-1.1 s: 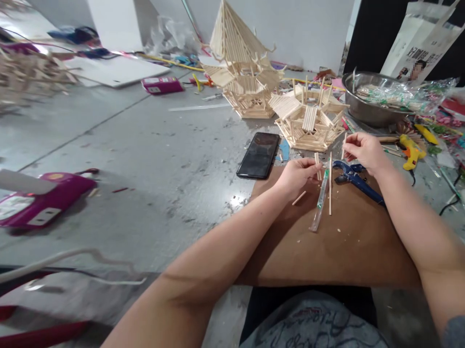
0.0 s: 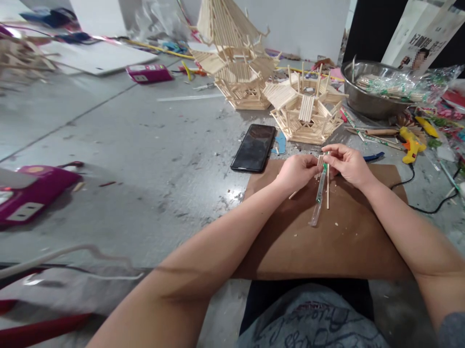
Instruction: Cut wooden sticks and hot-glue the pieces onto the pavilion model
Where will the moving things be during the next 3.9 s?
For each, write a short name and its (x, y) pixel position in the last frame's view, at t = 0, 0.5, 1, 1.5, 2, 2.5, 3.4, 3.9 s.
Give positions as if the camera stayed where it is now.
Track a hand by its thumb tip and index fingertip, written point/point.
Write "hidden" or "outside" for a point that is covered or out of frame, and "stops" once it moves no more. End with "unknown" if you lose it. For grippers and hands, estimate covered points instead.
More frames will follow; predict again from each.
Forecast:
short wooden stick: (320, 161) (318, 163) (315, 162) (316, 163) (316, 163) (315, 165) (300, 152) (283, 131)
short wooden stick: (323, 155) (320, 161) (317, 161) (317, 163) (316, 161) (323, 159) (299, 161) (299, 161)
left hand: (321, 168)/(318, 173) (321, 171)/(316, 177) (319, 168)/(315, 174) (316, 170)/(313, 177) (319, 170)/(313, 178) (318, 170)/(312, 177) (296, 157)/(294, 163) (284, 139)/(283, 147)
right hand: (323, 160)/(321, 154) (320, 164)/(318, 163) (318, 164)/(316, 162) (317, 166)/(315, 166) (317, 165)/(315, 165) (329, 158)/(329, 159) (335, 182)/(334, 183) (311, 164)/(308, 162)

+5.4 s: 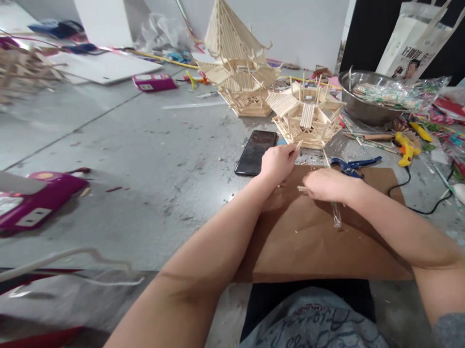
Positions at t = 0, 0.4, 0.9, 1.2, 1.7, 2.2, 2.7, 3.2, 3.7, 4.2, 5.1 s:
long wooden stick: (329, 168) (329, 168) (329, 168) (333, 178) (337, 176) (342, 136) (336, 145) (348, 141) (354, 140) (353, 137) (336, 144)
clear plastic chopstick wrapper: (336, 212) (336, 212) (336, 212) (336, 212) (336, 212) (336, 212) (336, 212) (336, 212) (342, 187) (339, 176) (337, 178)
short wooden stick: (298, 146) (303, 153) (299, 150) (300, 150) (311, 158) (325, 175) (324, 175) (334, 215) (336, 199) (319, 167) (324, 175)
short wooden stick: (303, 189) (361, 141) hidden hidden hidden hidden hidden hidden hidden hidden hidden
left hand: (297, 153)/(296, 159) (298, 157)/(296, 164) (295, 154)/(297, 156) (296, 155)/(298, 155) (314, 162)/(315, 161) (329, 178)/(331, 179) (322, 178)/(325, 182) (341, 221)/(339, 224) (341, 202)/(334, 209) (324, 169)/(323, 175) (325, 177)/(324, 182)
right hand: (312, 188)/(311, 190) (359, 144)/(366, 140) (332, 170)/(334, 172) (334, 183)/(340, 187) (345, 185)/(347, 189) (331, 168)/(335, 167) (327, 172)/(329, 174) (342, 164)/(344, 164) (346, 157)/(348, 158) (339, 160)/(342, 161) (327, 171)/(328, 173)

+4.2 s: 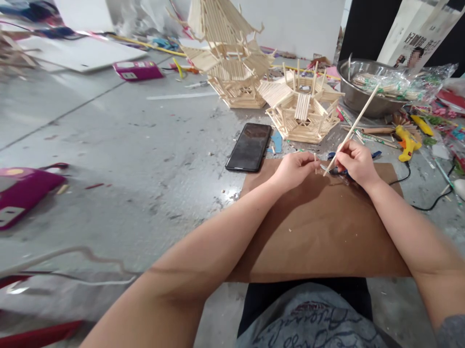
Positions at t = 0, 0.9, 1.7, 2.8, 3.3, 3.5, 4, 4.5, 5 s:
blue ratchet cutter: (347, 168) (347, 168) (347, 168) (355, 169) (366, 148) (382, 128) (370, 135) (355, 149) (334, 159)
long wooden stick: (352, 130) (333, 138) (330, 141) (321, 128) (318, 126) (320, 127) (327, 133) (326, 120) (331, 116)
clear plastic chopstick wrapper: (336, 172) (351, 156) stops
short wooden stick: (315, 162) (321, 170) (320, 170) (317, 168) (317, 167) (318, 168) (323, 175) (312, 157) (311, 151)
left hand: (320, 165)/(320, 171) (322, 173)/(321, 178) (323, 175)/(325, 178) (323, 167)/(320, 174) (323, 166)/(319, 174) (324, 167)/(321, 175) (330, 172)/(325, 181) (314, 161)/(309, 171) (311, 156)/(307, 168)
right hand: (336, 155)/(339, 156) (324, 167)/(325, 169) (321, 170)/(322, 173) (350, 181)/(360, 174) (364, 159)/(370, 151) (374, 149)/(377, 148) (363, 158)/(352, 148) (349, 166)/(348, 160) (343, 175)/(342, 157)

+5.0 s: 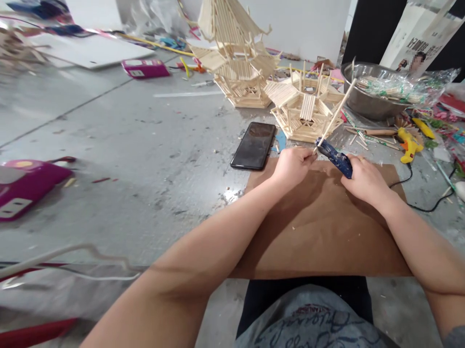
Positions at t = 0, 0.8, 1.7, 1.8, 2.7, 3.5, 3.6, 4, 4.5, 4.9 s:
blue ratchet cutter: (337, 159) (333, 163) (338, 176) (338, 175) (342, 177) (349, 177) (349, 177) (346, 174) (344, 169) (353, 168)
long wooden stick: (335, 117) (343, 131) (336, 154) (336, 154) (334, 156) (337, 152) (337, 152) (341, 141) (339, 137) (335, 135)
short wooden stick: (315, 151) hidden hidden hidden (311, 178) (318, 179) (318, 179) (319, 176) (320, 173) (321, 170)
left hand: (314, 156)/(310, 167) (318, 161)/(316, 168) (314, 174)/(313, 182) (314, 174)/(313, 182) (319, 175)/(319, 181) (323, 178)/(322, 184) (323, 178)/(322, 184) (316, 170)/(316, 177) (317, 172)/(319, 178) (329, 166)/(327, 176)
right hand: (345, 175)/(345, 158) (342, 178)/(342, 163) (340, 189)/(347, 196) (340, 189)/(346, 196) (345, 192)/(348, 194) (357, 192)/(355, 189) (357, 192)/(355, 187) (352, 189)/(349, 185) (356, 186)/(349, 181) (362, 184)/(360, 179)

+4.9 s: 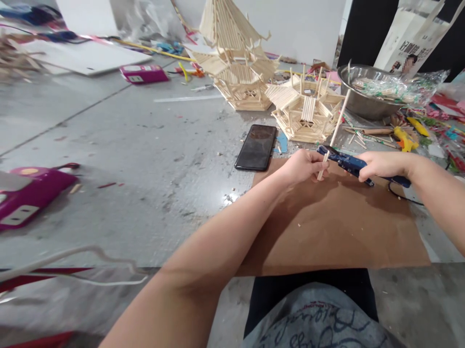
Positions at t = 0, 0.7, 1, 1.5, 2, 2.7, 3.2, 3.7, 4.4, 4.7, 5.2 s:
blue ratchet cutter: (353, 165) (359, 157) (359, 160) (347, 163) (336, 163) (334, 164) (334, 164) (334, 165) (335, 162) (339, 161) (341, 161)
long wooden stick: (335, 134) (322, 130) (322, 130) (324, 125) (339, 130) (350, 136) (348, 136) (347, 135) (352, 134) (361, 134) (369, 134)
left hand: (330, 164)/(328, 174) (321, 166)/(319, 171) (320, 167)/(320, 173) (320, 162)/(317, 171) (317, 162)/(314, 169) (320, 163)/(317, 169) (319, 163)/(317, 170) (319, 164)/(317, 171) (321, 160)/(320, 164) (322, 162)/(324, 166) (332, 159)/(328, 165)
right hand: (362, 180)/(360, 176) (363, 173)/(351, 163) (362, 176)/(347, 160) (356, 177)/(352, 154) (344, 177)/(346, 154) (343, 178)/(343, 156) (344, 178)/(343, 164) (344, 178)/(346, 170) (345, 176)/(344, 158) stops

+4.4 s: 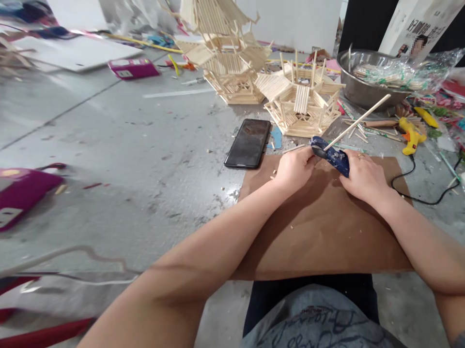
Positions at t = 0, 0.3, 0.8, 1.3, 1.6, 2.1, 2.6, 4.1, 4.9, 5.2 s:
blue ratchet cutter: (334, 158) (338, 157) (340, 157) (341, 158) (344, 161) (340, 159) (339, 159) (342, 161) stops
long wooden stick: (352, 127) (362, 127) (371, 126) (374, 127) (383, 137) (369, 132) (366, 126) (371, 131) stops
left hand: (317, 157)/(317, 161) (319, 159)/(321, 163) (328, 155)/(325, 162) (337, 156)/(326, 166) (340, 163)/(325, 173) (326, 159)/(321, 168) (331, 153)/(325, 167) (337, 159)/(326, 167) stops
right hand: (345, 173)/(344, 153) (347, 172)/(345, 151) (344, 172)/(343, 149) (344, 172)/(342, 148) (344, 172)/(341, 143) (345, 172)/(341, 148) (345, 173)/(341, 154) (343, 174)/(338, 146) (343, 175)/(337, 152) (343, 175)/(337, 151)

